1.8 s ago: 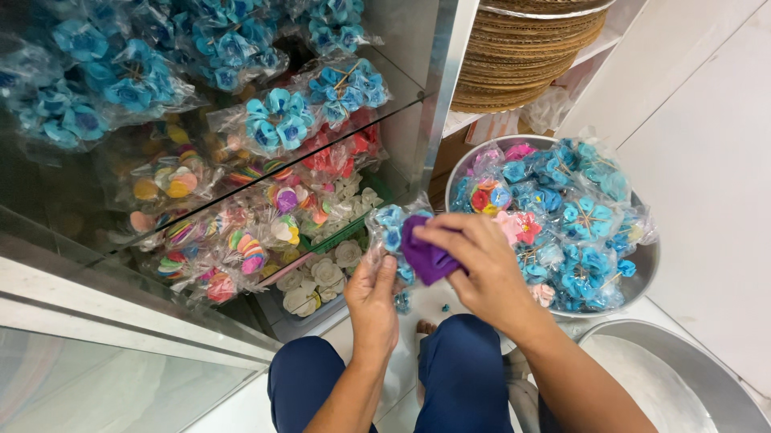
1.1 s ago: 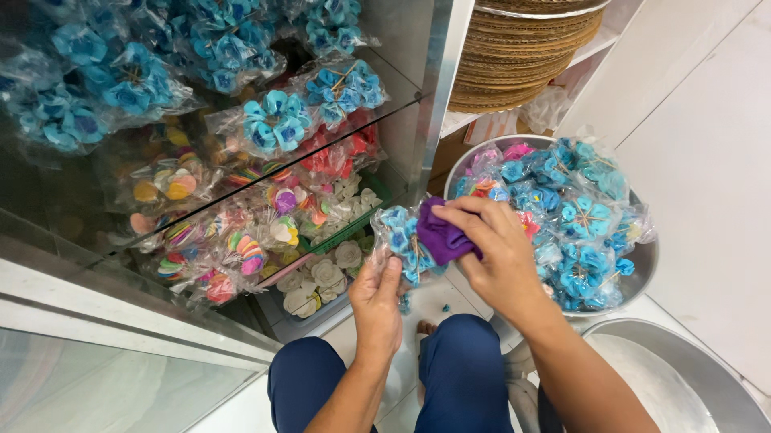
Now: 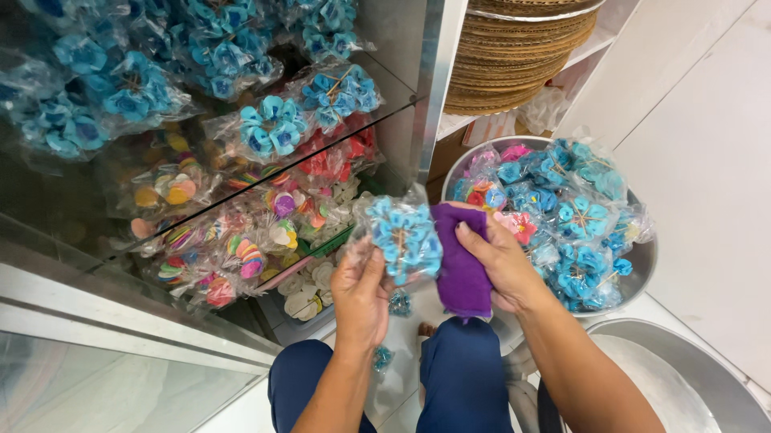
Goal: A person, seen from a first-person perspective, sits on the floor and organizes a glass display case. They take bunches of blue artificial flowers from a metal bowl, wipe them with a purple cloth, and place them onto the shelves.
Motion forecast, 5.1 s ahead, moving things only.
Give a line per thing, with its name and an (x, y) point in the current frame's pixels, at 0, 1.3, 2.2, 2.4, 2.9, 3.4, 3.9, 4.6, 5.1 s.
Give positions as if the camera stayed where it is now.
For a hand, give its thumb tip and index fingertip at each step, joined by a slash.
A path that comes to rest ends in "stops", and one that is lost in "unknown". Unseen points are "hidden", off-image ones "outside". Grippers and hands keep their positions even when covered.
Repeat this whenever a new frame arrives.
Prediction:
purple cloth: (463, 261) (468, 296) (461, 268) (444, 255) (422, 270) (417, 246) (414, 270) (406, 284) (407, 257)
bagged bunch of blue flowers with dark centers: (401, 237) (418, 267) (420, 237) (406, 235) (384, 242) (391, 246) (389, 243) (390, 242) (397, 248)
left hand: (375, 255)/(378, 239) (371, 238)/(376, 230) (388, 265)/(381, 238) (415, 278)/(386, 229) (378, 265)/(374, 236) (381, 270)/(379, 241) (372, 269)/(373, 245) (363, 269)/(366, 247) (378, 266)/(387, 241)
right hand: (456, 232)/(447, 207) (444, 280)/(433, 235) (431, 259)/(440, 215) (413, 268)/(424, 218) (431, 280)/(401, 259) (428, 259)/(412, 231) (427, 276)/(401, 257) (422, 286)/(392, 270) (420, 267)/(396, 242)

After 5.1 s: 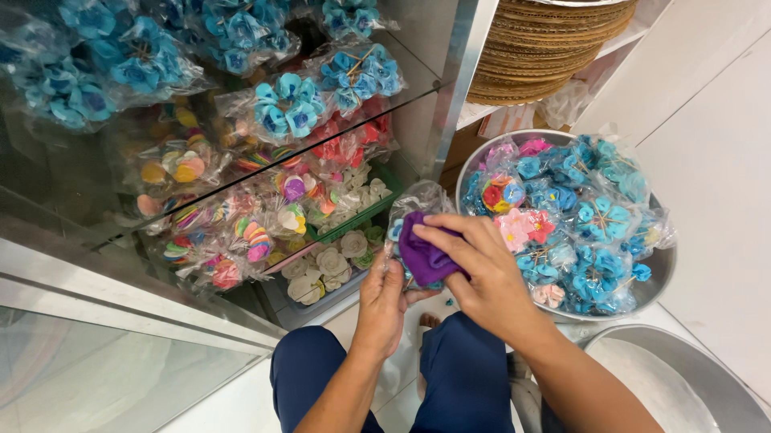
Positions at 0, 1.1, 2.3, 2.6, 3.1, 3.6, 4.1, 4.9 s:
purple cloth: (425, 249) (422, 271) (428, 251) (422, 255) (422, 278) (428, 246) (418, 277) (418, 274)
left hand: (391, 256)/(401, 230) (376, 261)/(383, 240) (393, 261)/(404, 235) (384, 259)/(400, 237) (379, 265)/(378, 241) (390, 265)/(401, 240) (378, 263)/(377, 241) (371, 262)/(376, 241)
right hand: (437, 260)/(416, 233) (439, 276)/(408, 257) (442, 256)/(420, 231) (440, 262)/(412, 238) (449, 274)/(409, 259) (442, 259)/(421, 228) (436, 273)/(406, 256) (431, 279)/(405, 260)

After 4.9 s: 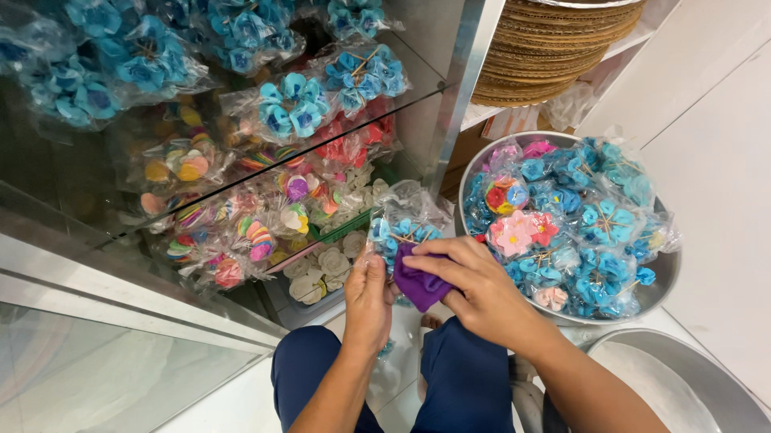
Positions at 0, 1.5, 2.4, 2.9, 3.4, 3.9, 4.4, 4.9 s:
purple cloth: (420, 275) (434, 280) (438, 248) (440, 247) (375, 207) (332, 187) (304, 170) (321, 183)
bagged bunch of blue flowers with dark centers: (404, 233) (407, 240) (392, 238) (386, 231) (203, 158) (197, 138) (209, 133) (214, 132)
left hand: (373, 262)/(378, 241) (373, 263)/(372, 245) (393, 270)/(376, 231) (377, 265)/(372, 231) (181, 201)/(212, 166) (179, 167)/(219, 149) (193, 177)/(226, 150) (205, 195)/(234, 147)
right hand: (433, 280)/(407, 261) (460, 284)/(420, 264) (457, 252)/(427, 223) (443, 236)/(414, 206) (387, 209)/(360, 177) (343, 195)/(312, 159) (320, 182)/(286, 145) (335, 196)/(304, 159)

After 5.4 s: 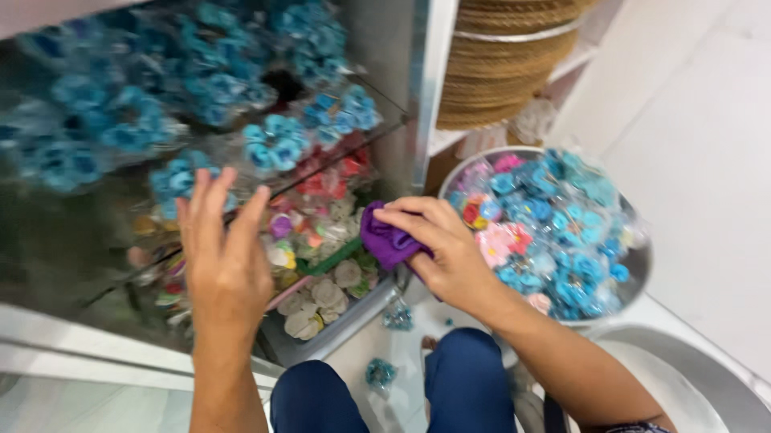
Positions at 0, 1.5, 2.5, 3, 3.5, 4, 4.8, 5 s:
purple cloth: (389, 237) (690, 245) (628, 263) (559, 236) (562, 236) (470, 249) (436, 253) (410, 280)
bagged bunch of blue flowers: (583, 280) (588, 277) (517, 235) (505, 274) (461, 235) (434, 253) (410, 265) (403, 263)
left hand: (248, 224)/(268, 194) (566, 275)/(572, 256) (516, 228)/(507, 212) (501, 256)/(492, 242) (459, 247)/(440, 222) (452, 278)/(413, 246) (433, 302)/(391, 255) (426, 300)/(387, 256)
right hand: (397, 244)/(378, 214) (681, 235)/(700, 201) (615, 257)/(616, 224) (562, 246)/(547, 221) (566, 247)/(548, 219) (471, 253)/(461, 225) (439, 257)/(422, 232) (421, 283)/(394, 268)

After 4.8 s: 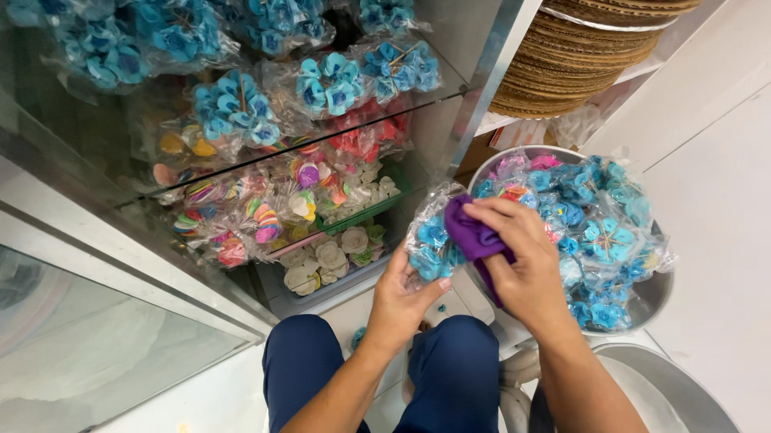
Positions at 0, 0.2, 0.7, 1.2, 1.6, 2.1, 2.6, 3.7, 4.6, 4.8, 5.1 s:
purple cloth: (473, 233) (441, 255) (438, 235) (442, 225) (415, 252) (405, 267) (419, 252) (442, 226) (446, 239) (409, 276) (441, 232)
bagged bunch of blue flowers: (435, 242) (428, 238) (416, 243) (418, 246) (400, 236) (392, 225) (392, 230) (408, 246) (404, 244) (412, 233) (410, 248)
left hand: (451, 282)/(417, 227) (444, 279)/(413, 227) (432, 280)/(405, 230) (425, 286)/(403, 240) (414, 273)/(389, 229) (374, 254)/(365, 252) (378, 255)/(381, 237) (389, 263)/(391, 243) (385, 260)/(389, 258) (395, 265)/(393, 253) (391, 270)/(391, 247)
right hand: (474, 238)/(466, 209) (449, 261)/(428, 238) (448, 244)/(425, 220) (454, 235)/(431, 206) (422, 258)/(401, 233) (414, 274)/(389, 254) (430, 260)/(408, 236) (458, 237)/(433, 211) (453, 249)/(439, 224) (428, 279)/(398, 262) (456, 239)/(432, 215)

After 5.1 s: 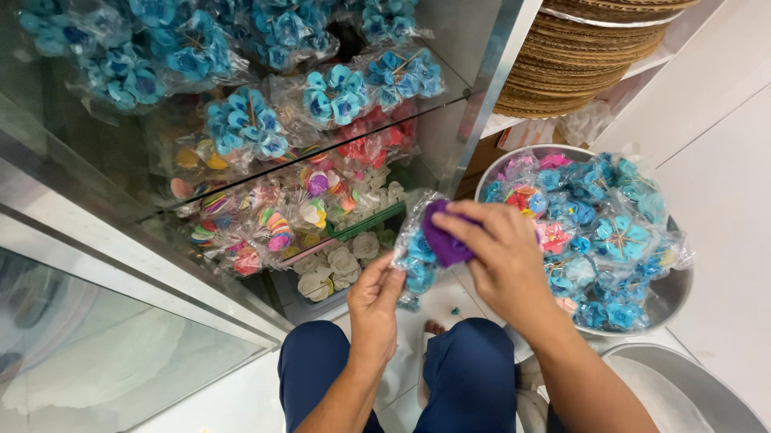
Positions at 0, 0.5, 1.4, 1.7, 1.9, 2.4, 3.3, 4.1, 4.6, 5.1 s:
purple cloth: (448, 233) (418, 261) (424, 279) (467, 229) (428, 267) (443, 236) (455, 238) (460, 282) (436, 260) (456, 253)
bagged bunch of blue flowers: (418, 250) (402, 236) (400, 239) (408, 244) (418, 240) (400, 243) (403, 246) (410, 251) (402, 230) (407, 239)
left hand: (401, 272)/(400, 250) (382, 258)/(385, 246) (372, 257)/(373, 264) (377, 259)/(380, 265) (391, 265)/(391, 245) (379, 259)/(379, 261) (374, 262)/(370, 271) (401, 249)/(374, 209) (397, 268)/(376, 221) (413, 269)/(391, 232)
right hand: (463, 240)/(438, 217) (432, 267)/(409, 247) (435, 284)/(410, 271) (479, 242)/(459, 217) (451, 267)/(416, 256) (453, 245)/(432, 222) (462, 242)/(444, 219) (450, 266)/(444, 231) (441, 264)/(430, 235) (466, 255)/(441, 228)

